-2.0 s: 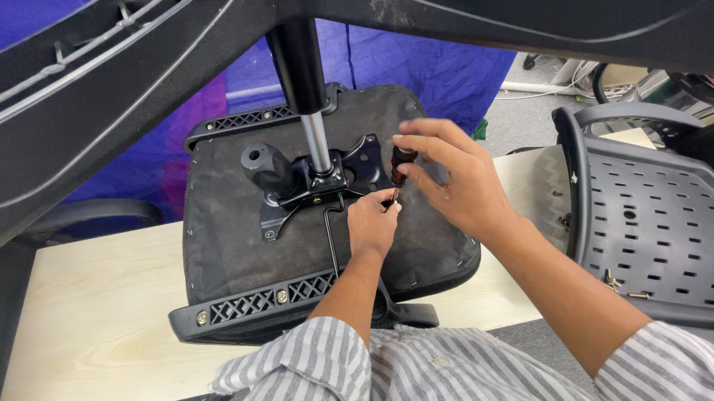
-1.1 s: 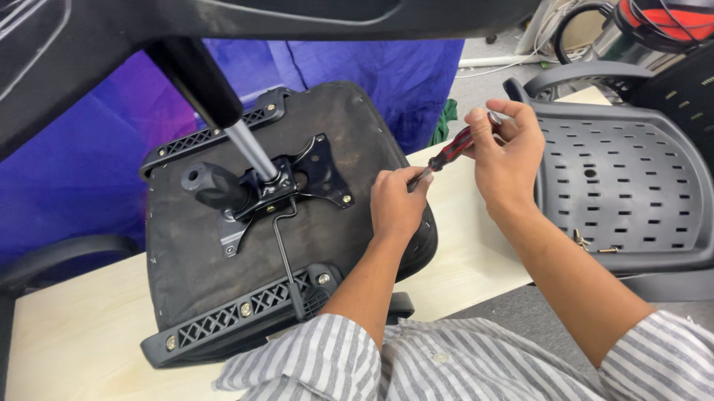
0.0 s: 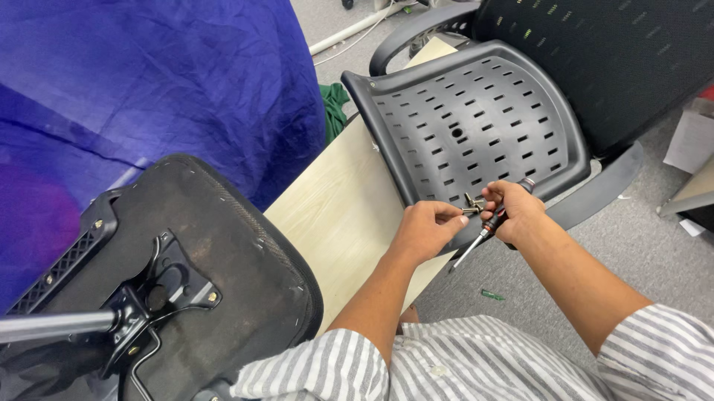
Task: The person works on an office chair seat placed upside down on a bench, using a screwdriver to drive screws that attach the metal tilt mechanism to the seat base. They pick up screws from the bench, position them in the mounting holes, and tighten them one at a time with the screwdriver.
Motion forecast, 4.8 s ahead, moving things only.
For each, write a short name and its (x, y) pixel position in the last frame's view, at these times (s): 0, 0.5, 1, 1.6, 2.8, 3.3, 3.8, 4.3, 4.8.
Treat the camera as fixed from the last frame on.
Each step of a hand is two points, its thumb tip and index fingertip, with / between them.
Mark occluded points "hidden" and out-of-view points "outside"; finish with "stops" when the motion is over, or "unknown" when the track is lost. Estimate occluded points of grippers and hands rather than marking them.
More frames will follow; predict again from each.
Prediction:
red and black screwdriver: (490, 227) (503, 238) (479, 209) (503, 181) (252, 303) (153, 371) (162, 376) (141, 384) (132, 379)
left hand: (465, 219)/(458, 213) (476, 213)/(472, 207) (477, 219)/(474, 217) (452, 201)/(456, 196) (182, 289)/(198, 280) (69, 384)/(95, 373) outside outside outside
right hand: (492, 186)/(496, 190) (486, 212)/(487, 208) (477, 218)/(481, 209) (490, 179)/(498, 183) (183, 300)/(191, 293) (81, 381)/(92, 373) (75, 359)/(83, 365) outside/(3, 351) outside/(76, 390)

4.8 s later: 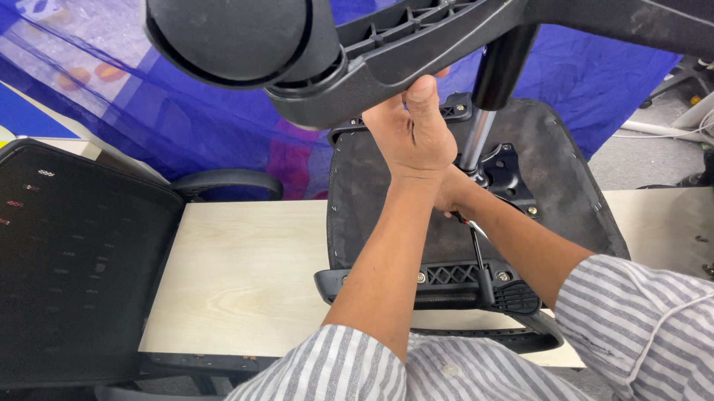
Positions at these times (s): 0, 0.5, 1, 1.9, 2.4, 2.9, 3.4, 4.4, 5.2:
red and black screwdriver: (463, 218) (437, 202) (438, 208) (442, 199) (444, 162) (429, 176) (420, 175) (422, 170) (418, 178)
left hand: (427, 78)/(443, 72) (368, 180)/(367, 187) (401, 224)/(398, 214) (411, 219)/(405, 217) (413, 219)/(405, 217) (411, 221)/(409, 214) stops
right hand: (408, 195)/(414, 195) (414, 220)/(414, 210) (410, 222)/(408, 212) (402, 187)/(406, 178) (443, 149)/(446, 132) (430, 162)/(431, 143) (413, 167)/(414, 136) (423, 152)/(420, 123) (419, 165)/(411, 145)

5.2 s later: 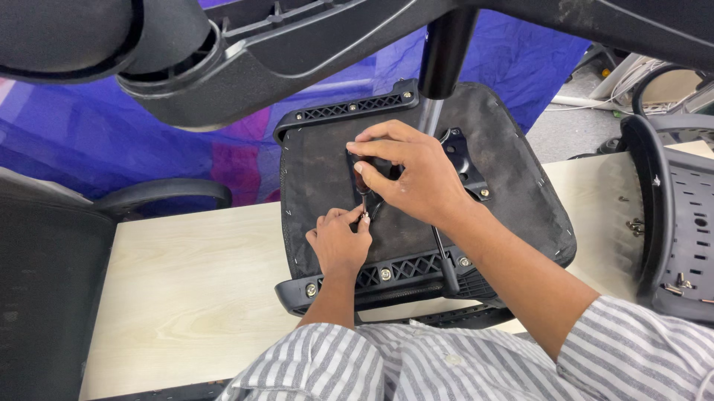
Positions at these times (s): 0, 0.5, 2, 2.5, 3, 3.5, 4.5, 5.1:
right hand: (360, 168)/(350, 147) (351, 175)/(358, 149) (362, 175)/(346, 152) (341, 180)/(350, 157) (351, 180)/(343, 152) (355, 167)/(347, 146) stops

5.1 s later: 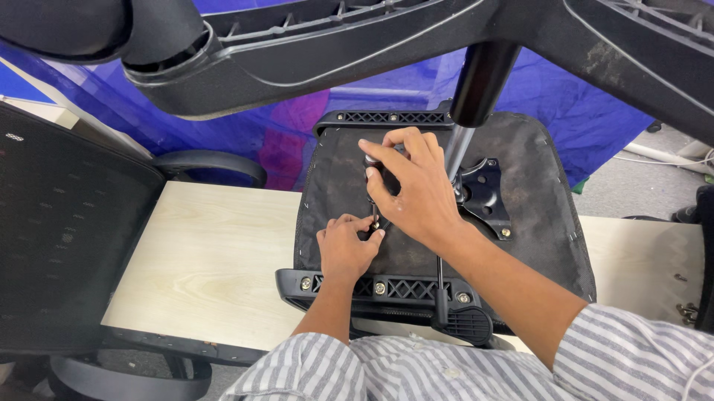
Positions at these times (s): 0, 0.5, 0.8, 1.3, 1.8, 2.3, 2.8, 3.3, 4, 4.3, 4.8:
right hand: (372, 174)/(362, 148) (364, 175)/(369, 159) (365, 179)/(365, 153) (377, 171)/(374, 154) (372, 175)/(372, 162) (384, 172)/(379, 146) (373, 171)/(369, 146) (363, 176)/(360, 151) (364, 179)/(368, 165) (365, 184)/(355, 160) (361, 177)/(362, 156)

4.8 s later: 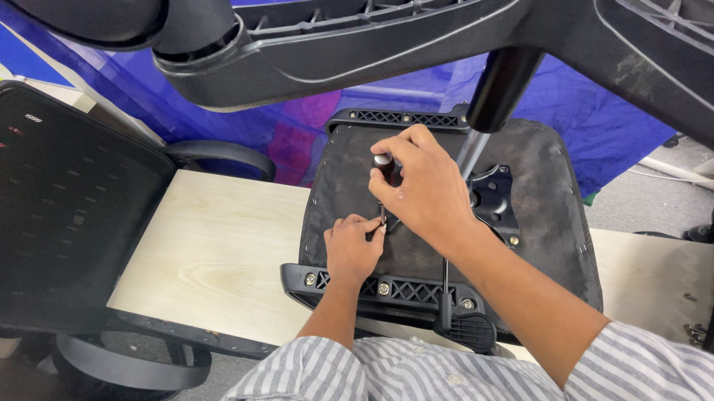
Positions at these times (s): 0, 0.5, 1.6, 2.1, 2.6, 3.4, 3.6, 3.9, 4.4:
right hand: (374, 177)/(376, 155) (360, 176)/(386, 151) (368, 191)/(367, 164) (360, 190)/(379, 163) (365, 187)/(377, 169) (374, 185)/(372, 167) (367, 184)/(372, 162) (376, 184)/(374, 163) (371, 187)/(366, 166)

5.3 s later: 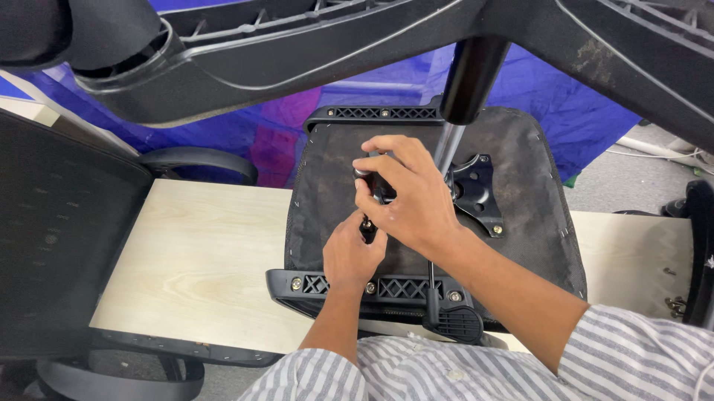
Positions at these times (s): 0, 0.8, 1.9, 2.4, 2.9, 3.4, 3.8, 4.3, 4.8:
left hand: (384, 227)/(370, 218) (388, 231)/(373, 210) (385, 233)/(367, 208) (381, 227)/(369, 209) (374, 221)/(369, 213) (366, 223)/(362, 203) (366, 227)/(361, 206) (369, 220)/(368, 208) (361, 224)/(362, 198)
right hand: (361, 185)/(361, 168) (368, 179)/(362, 158) (369, 174)/(375, 155) (354, 177)/(400, 166) (373, 189)/(377, 159) (362, 176)/(379, 156) (355, 163)/(408, 170) (356, 170)/(360, 160) (346, 178)/(376, 159)

